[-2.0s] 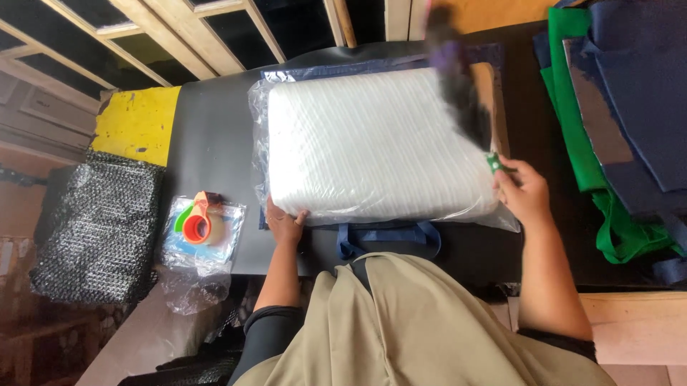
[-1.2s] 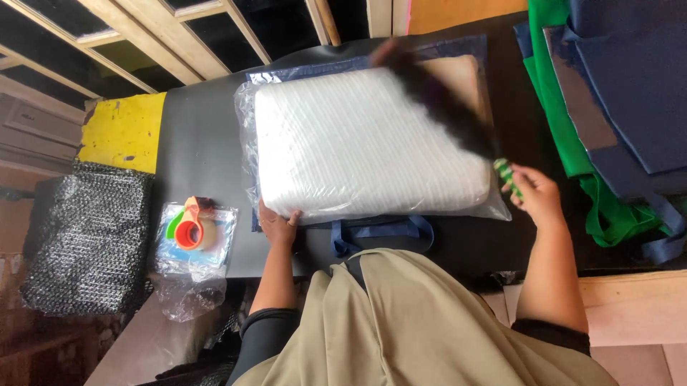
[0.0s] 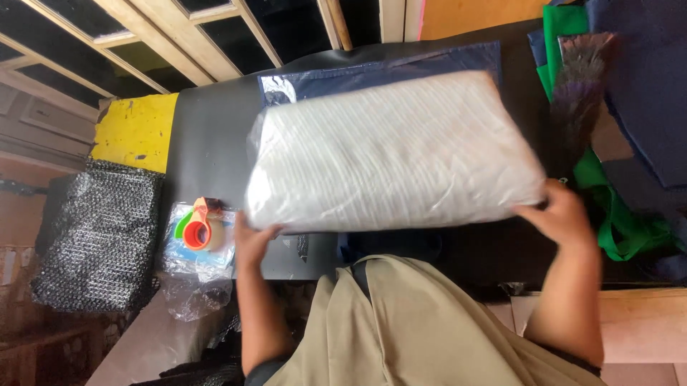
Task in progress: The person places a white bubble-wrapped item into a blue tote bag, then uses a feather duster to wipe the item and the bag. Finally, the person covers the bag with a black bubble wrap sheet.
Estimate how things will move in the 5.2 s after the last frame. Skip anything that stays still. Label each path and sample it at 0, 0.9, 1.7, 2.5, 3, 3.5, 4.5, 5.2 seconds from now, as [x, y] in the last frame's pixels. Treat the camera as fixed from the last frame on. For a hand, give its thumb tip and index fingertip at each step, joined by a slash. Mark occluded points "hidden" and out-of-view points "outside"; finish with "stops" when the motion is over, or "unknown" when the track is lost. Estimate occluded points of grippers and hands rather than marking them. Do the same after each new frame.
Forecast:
white plastic-wrapped pillow: [389, 152] [383, 140] [386, 138] [386, 136] [384, 135] [386, 142] [385, 137] [378, 139]
feather duster with green handle: [574, 107] [573, 114] [349, 102] [318, 168] [329, 176] [361, 151] [417, 114] [458, 147]
left hand: [283, 224]/[255, 210] [271, 213]/[276, 205] [310, 220]/[275, 210] [309, 218]/[277, 208] [308, 216]/[278, 206] [310, 215]/[283, 210] [308, 218]/[277, 203] [305, 216]/[273, 207]
right hand: [514, 208]/[524, 190] [534, 197]/[569, 194] [410, 135]/[412, 127] [400, 162]/[395, 155] [416, 186]/[415, 178] [427, 206]/[432, 191] [457, 203]/[468, 189] [518, 222]/[526, 207]

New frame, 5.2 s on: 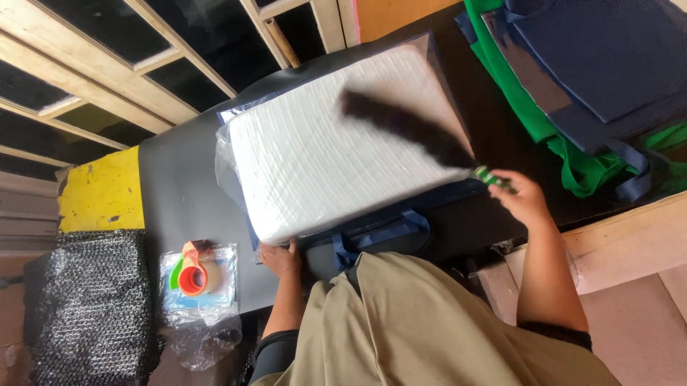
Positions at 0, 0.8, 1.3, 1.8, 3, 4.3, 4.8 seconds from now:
white plastic-wrapped pillow: [346, 145] [346, 145] [359, 154] [353, 140] [337, 128] [439, 202] [492, 237]
feather duster with green handle: [421, 134] [529, 64] [544, 88] stops
blue tote bag with clear window: [370, 220] [370, 220] [370, 220] [370, 220] [370, 220] [301, 138] [334, 142]
left hand: [295, 235]/[261, 235] [296, 243]/[253, 231] [255, 250]/[239, 239] [226, 253]/[221, 241] [312, 235]/[276, 227] [281, 237]/[278, 231] [355, 232]/[361, 212]
right hand: [491, 188]/[494, 173] [528, 151]/[554, 133] [484, 162]/[494, 149] [457, 147]/[483, 112] [424, 137]/[452, 123] [473, 183]/[467, 181] [424, 238]/[451, 238]

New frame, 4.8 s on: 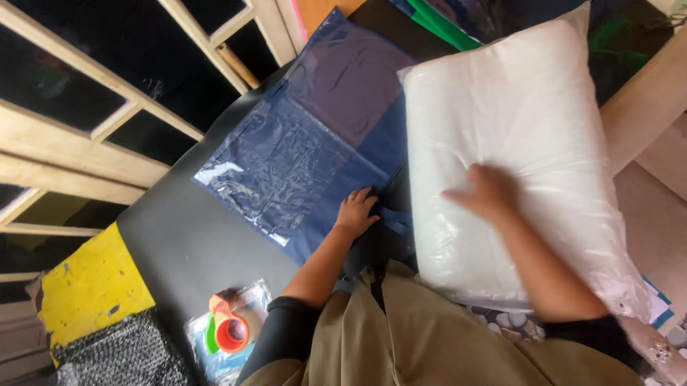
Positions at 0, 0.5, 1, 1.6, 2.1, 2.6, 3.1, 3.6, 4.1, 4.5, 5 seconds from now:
white plastic-wrapped pillow: [510, 166] [512, 166] [465, 196] [434, 158] [423, 149] [393, 136] [392, 143] [368, 136] [307, 137] [297, 156] [287, 186]
blue tote bag with clear window: [322, 145] [314, 140] [303, 134] [303, 134] [306, 136] [298, 130] [304, 127] [300, 124] [286, 135] [284, 151] [277, 174]
left hand: [376, 219]/[374, 199] [310, 160]/[312, 165] [300, 137]/[310, 137] [349, 232]/[330, 213] [340, 250]/[335, 242] [329, 235]/[329, 239] [308, 231]/[302, 231] [297, 232]/[303, 230] [302, 249]/[304, 247] [239, 285]/[238, 281] [371, 243]/[371, 241]
right hand: [453, 191]/[475, 181] [482, 215]/[493, 227] [449, 209]/[456, 216] [378, 183]/[389, 166] [404, 233]/[379, 214] [340, 199]/[336, 197] [424, 222]/[447, 206] [351, 238]/[376, 210] [246, 232]/[268, 224] [307, 257]/[292, 246] [382, 132]/[373, 122]

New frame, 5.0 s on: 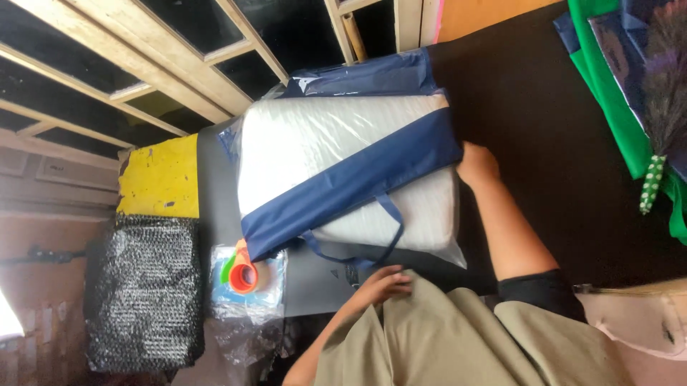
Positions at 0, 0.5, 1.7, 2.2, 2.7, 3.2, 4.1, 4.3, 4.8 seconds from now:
white plastic-wrapped pillow: [346, 172] [351, 170] [396, 146] stops
blue tote bag with clear window: [343, 150] [345, 163] [391, 154] [425, 145] stops
blue and white product leaflet: hidden hidden hidden hidden hidden hidden [254, 275] [255, 277] [232, 355]
left hand: [393, 270]/[396, 265] [416, 236]/[434, 256] [366, 303]/[353, 287] [243, 334]/[228, 340] [249, 342]/[241, 325] [235, 315]/[246, 299] [262, 283]/[258, 287] [261, 283]/[260, 290] [219, 380]/[217, 374]
right hand: [463, 166]/[460, 150] [474, 210]/[479, 220] [525, 218]/[541, 176] [372, 245]/[361, 210] [314, 272]/[302, 248] [265, 291]/[265, 283] [269, 311]/[255, 276] [268, 309]/[256, 274] [271, 304]/[262, 273]

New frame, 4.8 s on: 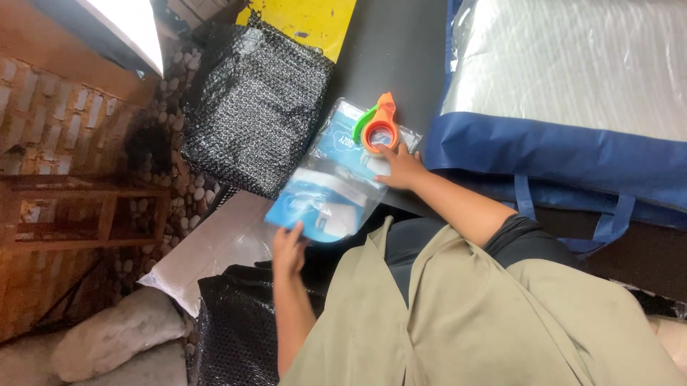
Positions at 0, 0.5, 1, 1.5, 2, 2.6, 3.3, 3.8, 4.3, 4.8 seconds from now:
white plastic-wrapped pillow: [574, 75] [574, 75] [574, 75] [574, 75] [574, 75] [574, 75] [574, 75] [616, 86] [601, 88] [611, 81]
blue tote bag with clear window: [569, 102] [569, 102] [534, 106] [593, 110] [619, 116] [628, 113] [602, 104] [605, 113] [590, 114] [596, 104]
blue and white product leaflet: [322, 206] [251, 177] outside [602, 227] [634, 122] [626, 95] [629, 83] stops
left hand: [302, 221]/[296, 216] [318, 212]/[298, 207] [494, 206]/[517, 195] [628, 149]/[614, 143] [573, 241]/[561, 229] [536, 239]/[532, 228] [425, 165]/[417, 160] [409, 159]/[406, 158] [392, 149]/[391, 148] [385, 144]/[375, 143]
right hand: [375, 178]/[376, 145] [436, 218]/[413, 173] [663, 218]/[665, 223] [590, 252]/[583, 258] [611, 174]/[633, 172] [581, 140]/[598, 112] [425, 187]/[431, 181] [437, 178]/[443, 181] [612, 206]/[615, 215] outside

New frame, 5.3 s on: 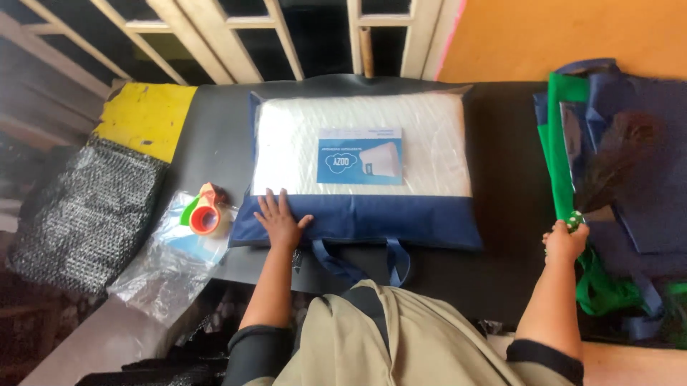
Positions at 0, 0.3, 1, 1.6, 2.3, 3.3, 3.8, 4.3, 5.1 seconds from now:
feather duster with green handle: [606, 172] [383, 127] [219, 195] [182, 206] [273, 211] [311, 163] [377, 164] [464, 177] [409, 209]
left hand: [312, 215]/[281, 189] [315, 218]/[284, 190] [313, 225]/[294, 200] [309, 227]/[291, 199] [310, 226]/[286, 212] [309, 227]/[284, 193] [308, 211]/[284, 189] [331, 191]/[322, 166] [328, 193]/[321, 168]
right hand: [559, 222]/[566, 222] [459, 207]/[458, 194] [366, 192]/[364, 182] [356, 200]/[354, 191] [416, 212]/[413, 204] [431, 210]/[430, 198] [463, 228]/[463, 216] [496, 243]/[501, 231] [489, 257]/[486, 244]

